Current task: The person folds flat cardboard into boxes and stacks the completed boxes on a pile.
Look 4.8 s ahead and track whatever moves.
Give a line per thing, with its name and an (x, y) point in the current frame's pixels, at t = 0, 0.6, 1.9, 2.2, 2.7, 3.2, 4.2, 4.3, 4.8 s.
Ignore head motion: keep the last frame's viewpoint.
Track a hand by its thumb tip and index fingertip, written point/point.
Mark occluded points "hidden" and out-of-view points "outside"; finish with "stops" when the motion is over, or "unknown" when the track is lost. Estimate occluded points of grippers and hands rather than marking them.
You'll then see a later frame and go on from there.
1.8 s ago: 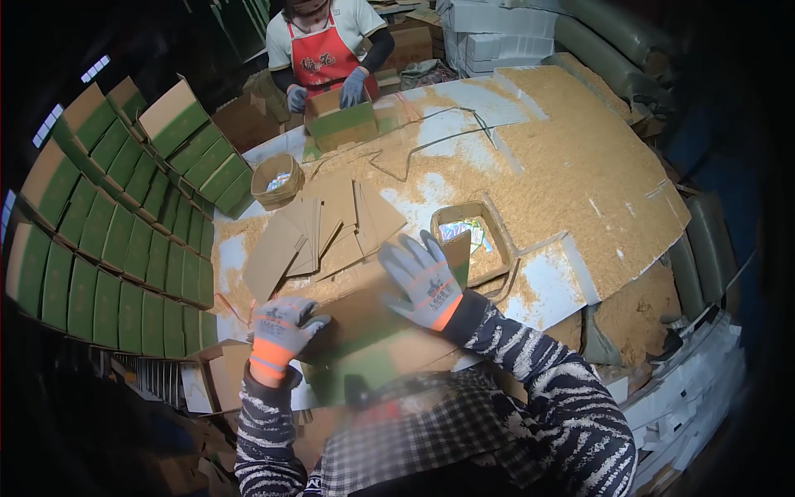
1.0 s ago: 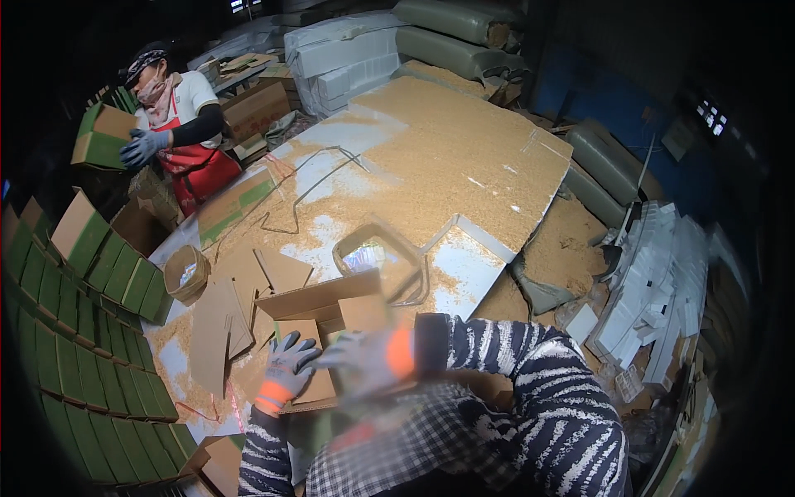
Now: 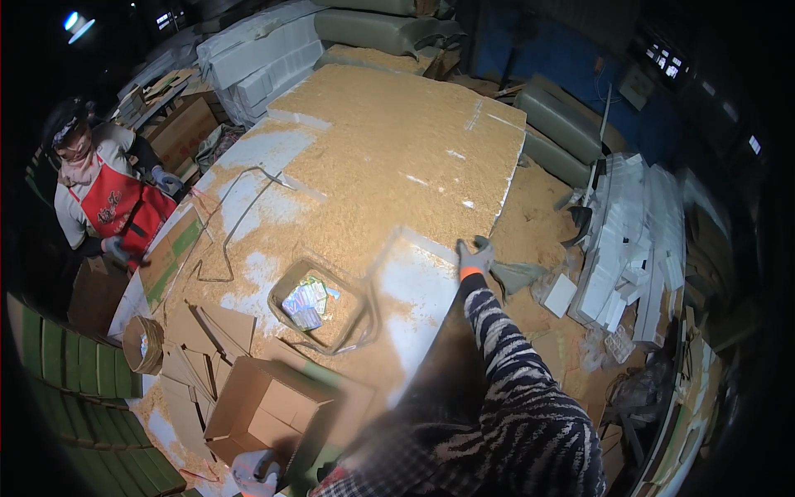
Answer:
green and brown cardboard box: (267, 416) (280, 406) (280, 421) (284, 431) (284, 431) (284, 431) (276, 450) stops
white foam tray filled with sawdust: (450, 221) (406, 235) (288, 418) (292, 421) (292, 421) (292, 421) hidden hidden hidden
plain cardboard insert sheet: (184, 410) (184, 410) (191, 416) (171, 426) (175, 450) (216, 436) (291, 415) (292, 422) (292, 422)
small colorful label card: hidden hidden hidden hidden (320, 312) (339, 313) hidden hidden hidden
left hand: (275, 467)/(266, 454) (229, 446)/(210, 436) (208, 440)/(196, 434) (175, 459)/(164, 452) outside/(185, 489) outside/(221, 491) (307, 471)/(299, 455) (275, 482)/(262, 463) (281, 468)/(269, 468)
right hand: (453, 246)/(473, 239) (461, 255)/(462, 235) (278, 380)/(264, 371) (305, 331)/(309, 320) (314, 318)/(338, 301) (332, 303)/(338, 297) (299, 400)/(269, 391) (303, 377)/(271, 367) (295, 432)/(272, 388)

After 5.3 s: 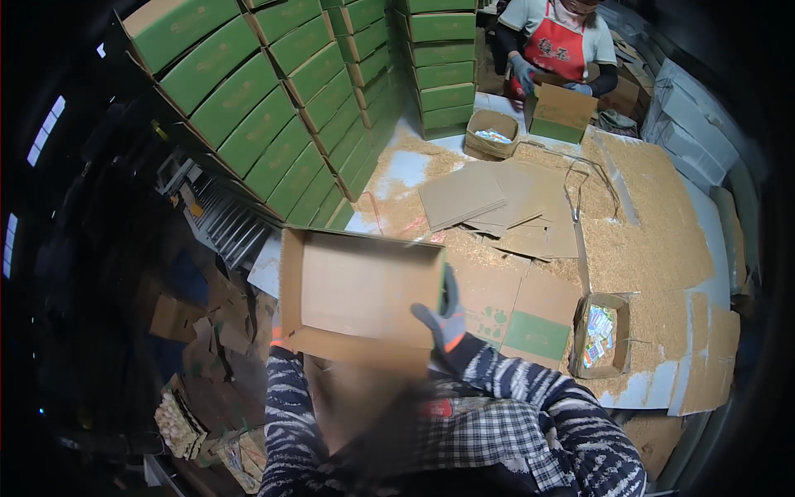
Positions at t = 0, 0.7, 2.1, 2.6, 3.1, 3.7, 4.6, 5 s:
green and brown cardboard box: (360, 298) (384, 274) stops
green and brown cardboard box: (515, 313) (514, 325) (553, 324) (537, 283) (530, 286) (517, 290) (517, 301) (548, 319)
white foam tray filled with sawdust: hidden (651, 341) (651, 341) (651, 341) (636, 332) (676, 368) (510, 305) (532, 327)
plain cardboard insert sheet: (363, 288) (329, 271) stops
left hand: (269, 307)/(262, 294) (457, 311)/(459, 285) (493, 274)/(503, 264) (495, 277)/(505, 247) (473, 240)/(476, 222) (471, 257)/(468, 230) (441, 225)/(428, 203) (445, 226)/(446, 204)
right hand: (416, 309)/(444, 268) (465, 374)/(467, 345) (517, 345)/(500, 325) (506, 320)/(505, 302) (629, 351)/(632, 372) (684, 393)/(698, 390) (556, 301)/(565, 283) (573, 330)/(578, 307)

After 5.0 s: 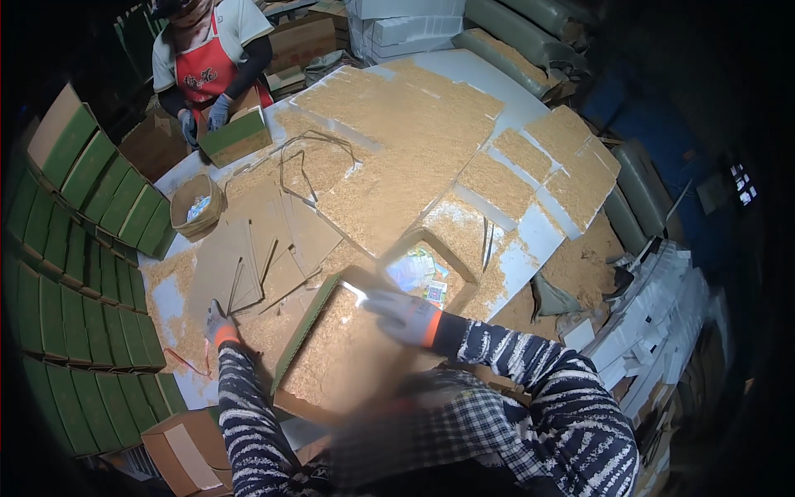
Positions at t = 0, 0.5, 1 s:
white foam tray filled with sawdust: (348, 350) (331, 337) (331, 337)
plain cardboard insert sheet: (217, 276) (180, 305) (216, 324)
small colorful label card: hidden (414, 266) (365, 299)
left hand: (228, 318)/(213, 301) (175, 339)/(167, 329) (242, 402)/(227, 380)
right hand: (382, 320)/(366, 299) (412, 277)/(415, 268) (383, 306)/(375, 296)

